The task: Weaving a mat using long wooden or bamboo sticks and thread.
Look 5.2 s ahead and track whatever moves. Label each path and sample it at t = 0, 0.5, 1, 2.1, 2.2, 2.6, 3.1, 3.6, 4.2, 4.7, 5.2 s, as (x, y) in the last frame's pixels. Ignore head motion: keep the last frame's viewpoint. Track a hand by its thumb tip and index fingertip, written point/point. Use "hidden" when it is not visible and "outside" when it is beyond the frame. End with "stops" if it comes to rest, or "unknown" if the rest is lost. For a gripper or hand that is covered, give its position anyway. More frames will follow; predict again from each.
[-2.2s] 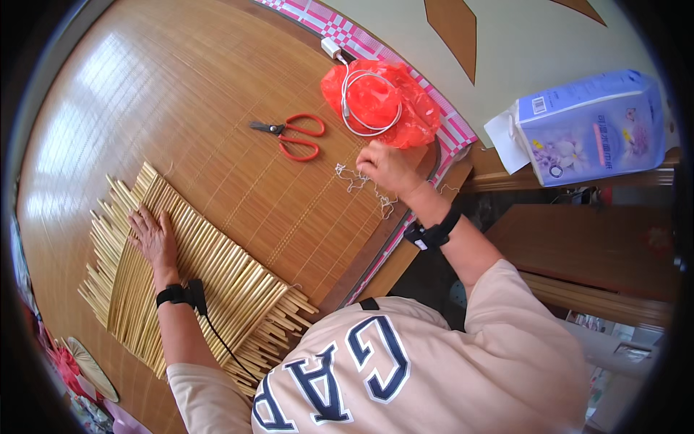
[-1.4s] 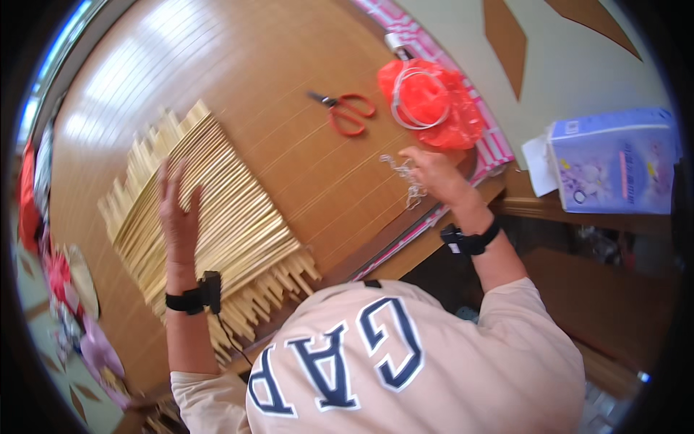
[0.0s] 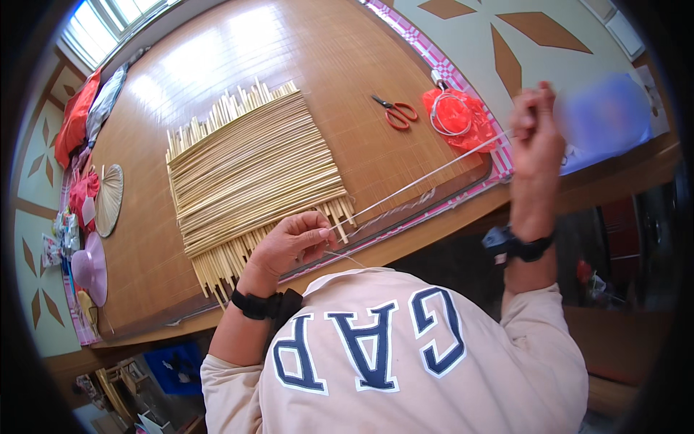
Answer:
white thread with needle: (418, 181) (378, 173) (329, 192) (340, 215) (342, 216) (374, 212) (400, 186) (402, 183) (395, 186) (396, 185) (402, 180)
left hand: (327, 226)/(329, 235) (236, 258)/(239, 264) (202, 300)/(207, 303) (163, 325)/(167, 325) (162, 330)/(166, 329) (254, 266)/(246, 250) (307, 244)/(292, 220) (310, 250)/(302, 235) (314, 251)/(310, 250) (314, 248)/(313, 253) (320, 253)/(319, 257)
right hand: (545, 89)/(538, 79) (582, 33)/(576, 30) (543, 16)/(535, 19) (506, 86)/(502, 87) (506, 87)/(503, 87) (414, 161)/(409, 159) (315, 253)/(302, 238) (318, 250)/(326, 245) (333, 250)/(337, 259) (334, 252)/(341, 248) (331, 247)/(338, 241)

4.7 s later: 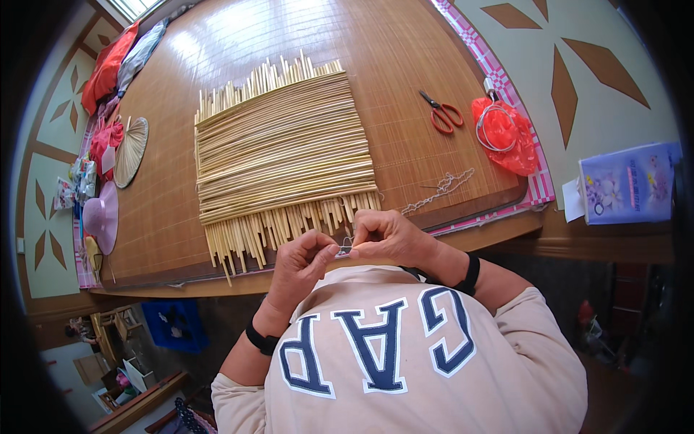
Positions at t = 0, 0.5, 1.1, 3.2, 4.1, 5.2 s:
white thread with needle: (432, 196) (439, 193) (436, 194) (429, 80) (401, 106) (387, 99)
left hand: (334, 245)/(332, 249) (339, 251)/(338, 255) (334, 267)/(335, 267) (285, 187)/(272, 166) unknown
right hand: (354, 254)/(362, 251) (352, 249)/(361, 243) (373, 238)/(374, 236) outside (365, 162)/(368, 164) (397, 96)/(399, 94)

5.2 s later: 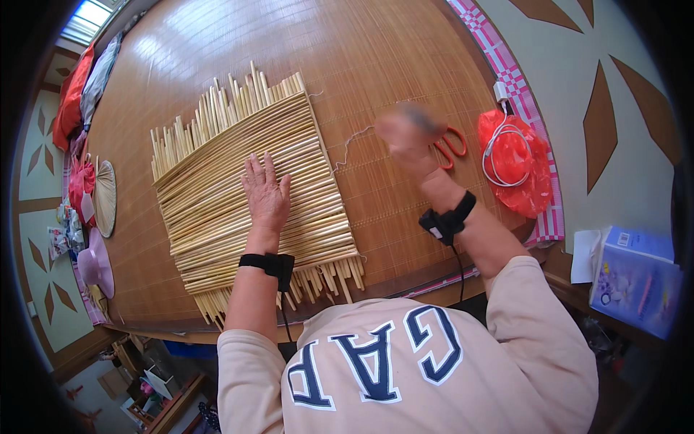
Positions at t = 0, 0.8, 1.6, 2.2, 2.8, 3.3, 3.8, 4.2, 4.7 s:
white thread with needle: (367, 130) (394, 124) (380, 125) (373, 129) (373, 131) (366, 129) (375, 134) stops
left hand: (287, 173)/(265, 151) (296, 176)/(275, 153) (297, 176)/(273, 154) (298, 174)/(272, 153) (306, 213)/(285, 187) (304, 214)/(283, 188) unknown
right hand: (380, 125)/(383, 121) (335, 148)/(329, 150) (325, 162)/(323, 158) (311, 171)/(306, 163) (311, 173)/(308, 170) (377, 137)/(377, 137) (350, 205)/(351, 203) (344, 211)/(345, 208) (346, 206)/(346, 202)

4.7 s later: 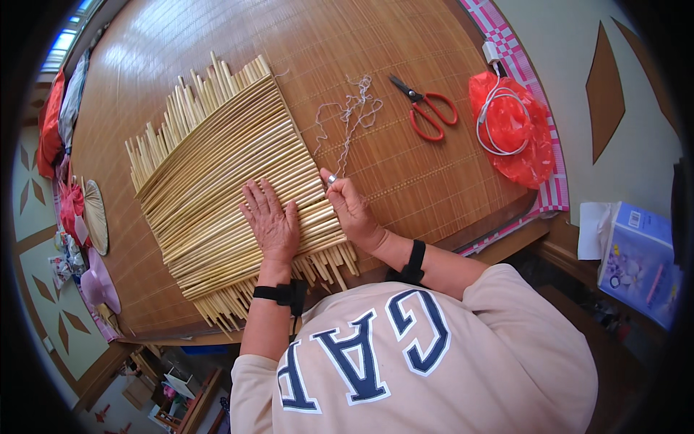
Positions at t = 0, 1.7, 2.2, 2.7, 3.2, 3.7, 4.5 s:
right hand: (330, 191)/(330, 187) (335, 184)/(332, 182) (345, 197)/(341, 199) (345, 195)/(338, 196) (344, 200)/(341, 202) (326, 168)/(325, 167) (311, 167)/(314, 164)

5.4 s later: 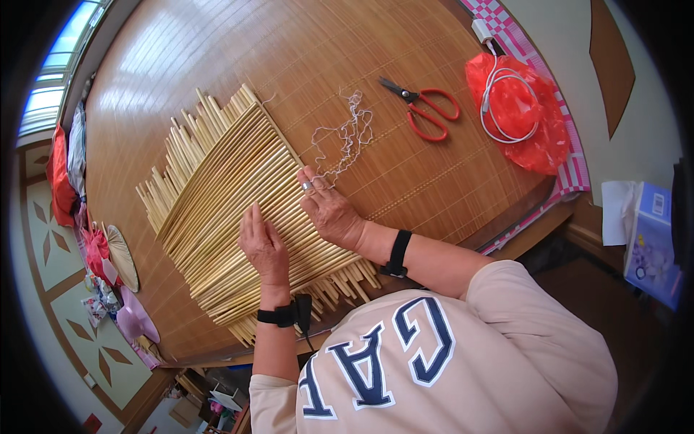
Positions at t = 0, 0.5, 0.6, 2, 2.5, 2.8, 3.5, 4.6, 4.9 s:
left hand: (272, 218)/(255, 199) (277, 198)/(250, 181) (278, 197)/(250, 181) (282, 194)/(250, 180) unknown
right hand: (312, 203)/(308, 196) (311, 204)/(306, 198) (311, 204)/(306, 198) (323, 184)/(319, 183) (337, 172)/(333, 172) (346, 195)/(341, 194) (360, 227)/(359, 223) (359, 202)/(357, 197) (325, 111)/(325, 113)

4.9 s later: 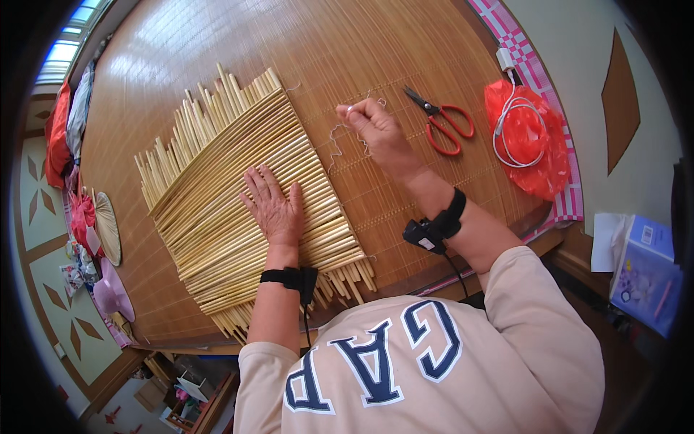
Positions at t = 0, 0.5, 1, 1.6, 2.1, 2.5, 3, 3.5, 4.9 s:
white thread with needle: (356, 132) (367, 132) (344, 128) (346, 127) (346, 125) (350, 127) (352, 121) stops
right hand: (351, 110)/(350, 112) (305, 133)/(307, 129) (280, 146)/(277, 135) (284, 145)/(281, 138) (285, 143)/(281, 136) (290, 141)/(284, 134) (291, 132)/(286, 128) (289, 129)/(284, 125) (295, 131)/(287, 125)

